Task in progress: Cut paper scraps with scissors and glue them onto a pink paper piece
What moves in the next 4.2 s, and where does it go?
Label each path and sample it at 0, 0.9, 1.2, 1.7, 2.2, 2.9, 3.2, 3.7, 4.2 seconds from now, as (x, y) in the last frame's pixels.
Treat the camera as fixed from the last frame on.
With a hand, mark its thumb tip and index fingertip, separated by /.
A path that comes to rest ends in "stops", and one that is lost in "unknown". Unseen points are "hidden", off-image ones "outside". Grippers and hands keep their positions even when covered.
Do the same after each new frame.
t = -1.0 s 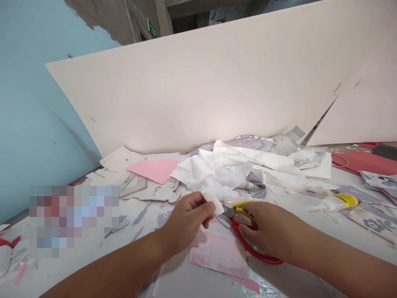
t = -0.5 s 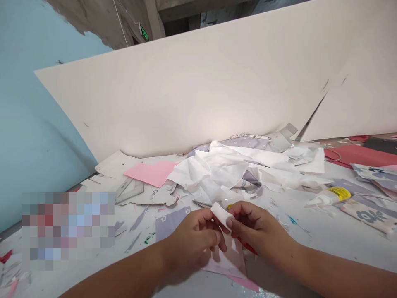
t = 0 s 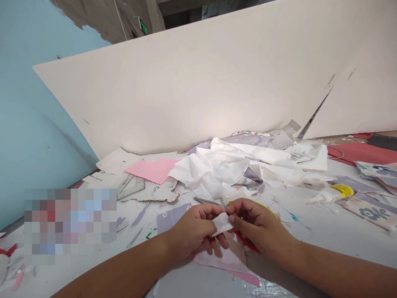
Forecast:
small white paper piece: (221, 223) (223, 221) (222, 218) (214, 230) (208, 243) (206, 244) (207, 245) (208, 243) (210, 246)
left hand: (217, 234)/(230, 220) (222, 222)/(217, 201) (217, 213)/(204, 214) (201, 230)/(205, 240) (196, 245)/(199, 242) (192, 247)/(203, 240) (191, 249)/(200, 242) (197, 247)/(202, 242) (196, 248)/(202, 238)
right hand: (227, 214)/(229, 216) (225, 211)/(230, 218) (228, 210)/(240, 215) (222, 240)/(215, 242) (220, 253)/(213, 248) (219, 253)/(213, 246) (217, 256)/(212, 246) (218, 257)/(212, 246) (241, 198)/(229, 187)

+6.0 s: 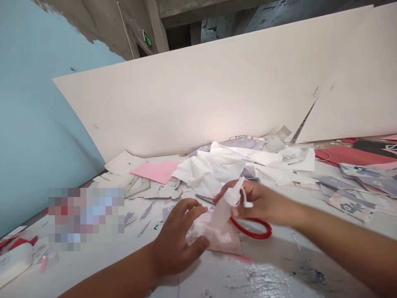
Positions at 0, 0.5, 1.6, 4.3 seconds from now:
scissors with red and yellow handles: (239, 215) (235, 210) (238, 198) (234, 208)
glue bottle with yellow label: (225, 207) (189, 206) (190, 199) hidden
left hand: (206, 239)/(209, 213) (194, 208)/(192, 194) (189, 205)/(192, 196) unknown
right hand: (233, 217)/(226, 207) (242, 215)/(245, 213) (231, 216)/(230, 202) (225, 210)/(238, 210)

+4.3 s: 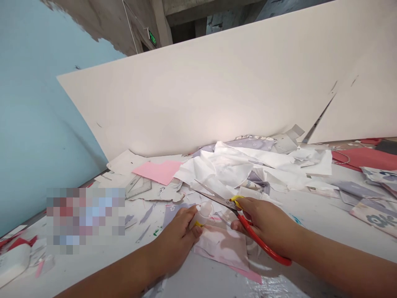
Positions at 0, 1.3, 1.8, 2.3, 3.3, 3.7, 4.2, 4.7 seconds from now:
scissors with red and yellow handles: (242, 217) (248, 195) (249, 192) (250, 191) (250, 190) (251, 188) (249, 188) (246, 196)
glue bottle with yellow label: hidden (197, 217) (198, 214) (195, 212) (194, 210) (194, 211) (194, 209) (191, 207)
right hand: (231, 218)/(246, 219) (237, 198)/(247, 208) (237, 192)/(247, 206) (239, 188)/(246, 204) (238, 186)/(245, 204) (242, 184)/(246, 203) (239, 184)/(245, 203) (240, 202)/(256, 206)

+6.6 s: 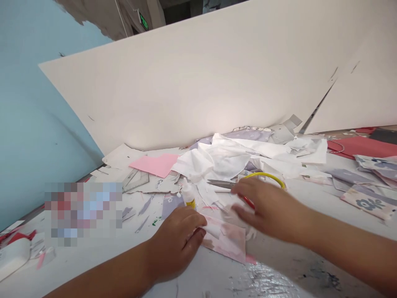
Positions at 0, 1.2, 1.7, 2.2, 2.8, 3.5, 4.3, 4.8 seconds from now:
small white paper piece: (212, 229) (234, 191) (227, 199) (224, 205) (236, 195) (233, 207) (232, 214) (230, 216)
left hand: (198, 230)/(205, 232) (201, 233)/(209, 233) (206, 217)/(204, 217) (203, 209)/(202, 220) (170, 191)/(167, 201) (167, 189)/(171, 189) stops
right hand: (237, 210)/(234, 200) (235, 188)/(229, 197) (229, 194)/(218, 201) (225, 199)/(209, 201) (238, 191)/(232, 190) (233, 203)/(234, 201) (240, 211)/(235, 217) (241, 215)/(234, 218)

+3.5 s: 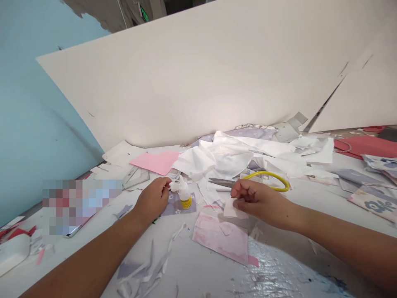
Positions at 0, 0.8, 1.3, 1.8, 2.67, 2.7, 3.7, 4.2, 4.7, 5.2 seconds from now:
small white paper piece: (235, 207) (233, 214) (231, 215) (231, 216) (230, 213) (230, 213) (225, 219) (220, 218) (229, 197) (237, 181)
right hand: (235, 203)/(236, 200) (242, 211)/(237, 217) (243, 215)/(236, 218) (243, 217)/(236, 220) (240, 212)/(236, 216) (240, 212)/(236, 216) (234, 222)/(230, 227) (234, 223)/(223, 224) (232, 192)/(237, 190) (240, 181)/(246, 177)

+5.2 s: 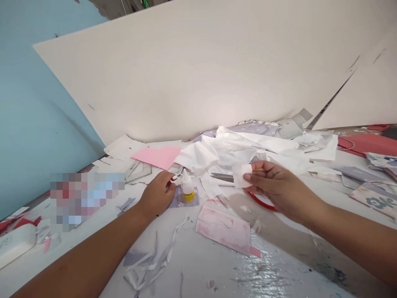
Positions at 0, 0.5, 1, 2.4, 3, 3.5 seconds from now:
small white paper piece: (242, 175) (260, 193) (260, 210) hidden (229, 178) (230, 184)
left hand: (172, 184)/(175, 182) (173, 184)/(176, 183) (173, 184)/(176, 182) (173, 184)/(176, 182) (171, 181)/(179, 182) (193, 195)/(191, 187)
right hand: (245, 175)/(251, 171) (260, 201)/(250, 199) (258, 209)/(246, 208) unknown

